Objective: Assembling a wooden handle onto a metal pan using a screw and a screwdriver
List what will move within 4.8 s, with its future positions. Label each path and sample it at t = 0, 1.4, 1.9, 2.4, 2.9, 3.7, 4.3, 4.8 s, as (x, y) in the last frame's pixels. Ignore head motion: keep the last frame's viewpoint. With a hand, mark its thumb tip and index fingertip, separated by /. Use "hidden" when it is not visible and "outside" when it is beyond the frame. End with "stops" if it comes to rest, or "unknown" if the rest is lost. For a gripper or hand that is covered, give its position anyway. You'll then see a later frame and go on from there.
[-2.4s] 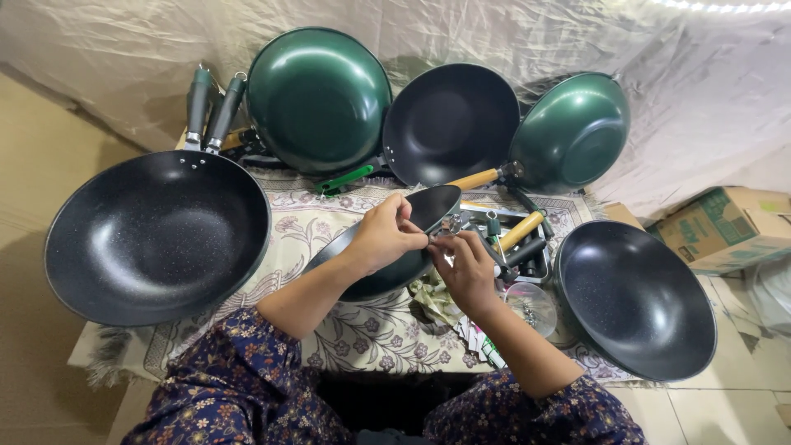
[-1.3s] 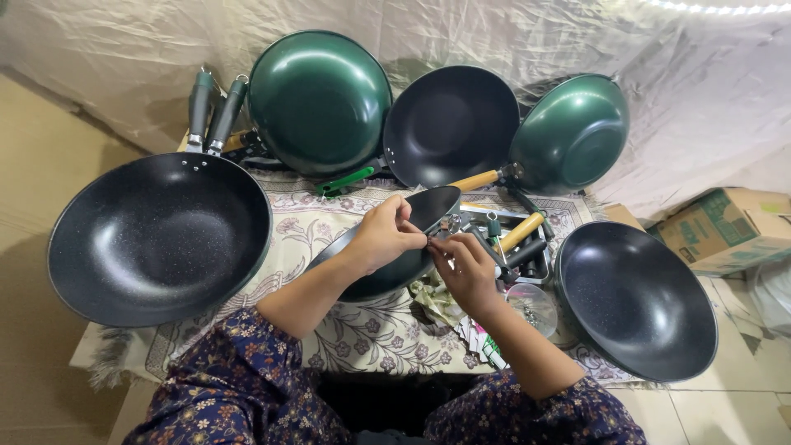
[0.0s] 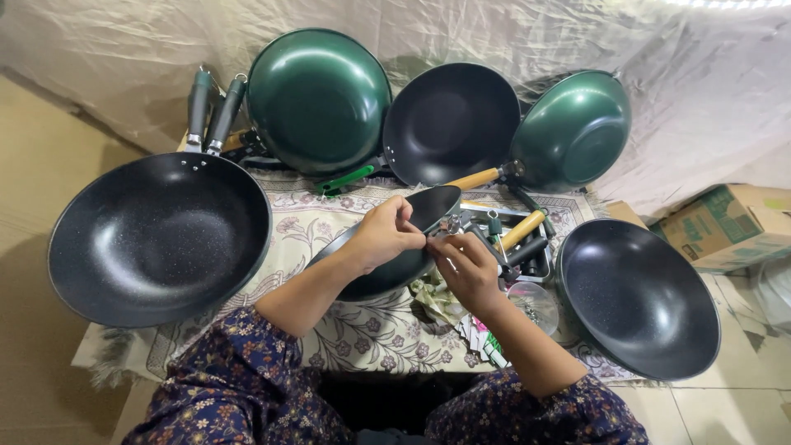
green wok with black interior and metal handle bracket: (391, 273) (390, 270) (392, 271) (386, 246) (388, 255) (371, 255) stops
left hand: (424, 243)/(408, 222) (427, 250)/(413, 229) (427, 250)/(414, 229) (454, 274)/(438, 253) (459, 301)/(453, 288) (450, 301)/(445, 287) (424, 263)/(417, 244) (338, 227)/(337, 187)
right hand: (433, 245)/(430, 244) (430, 253)/(438, 252) (436, 249)/(442, 251) (458, 266)/(477, 229) (465, 265)/(467, 253) (448, 275)/(450, 257) (455, 279)/(455, 259) (428, 296)/(449, 311)

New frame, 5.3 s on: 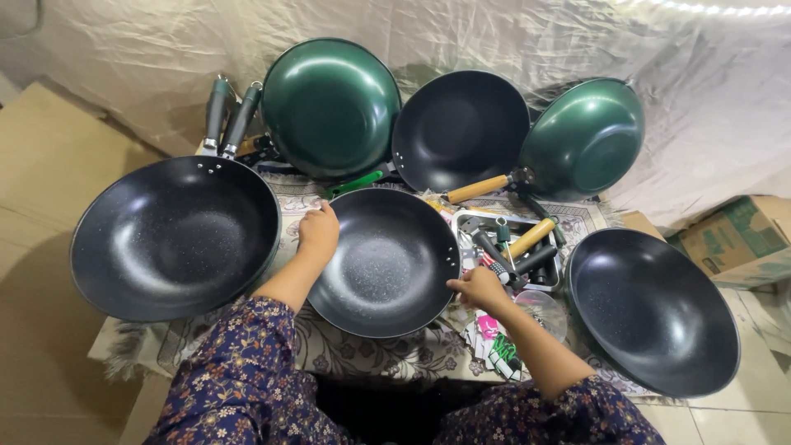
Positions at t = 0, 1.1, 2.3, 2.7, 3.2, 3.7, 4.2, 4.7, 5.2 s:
left hand: (325, 213)/(324, 203) (311, 268)/(313, 274) (313, 237)/(312, 221) (322, 230)/(320, 221) (313, 242)/(315, 243) (310, 253)/(315, 253) (346, 230)/(349, 232) (473, 254)/(477, 240) (498, 236)/(471, 231)
right hand: (448, 285)/(458, 296) (454, 287)/(460, 257) (457, 257)/(460, 237) (449, 297)/(456, 245) (452, 269)/(455, 239) (452, 268)/(456, 239) (483, 253)/(486, 242) (490, 264)/(496, 255) (488, 255)/(502, 249)

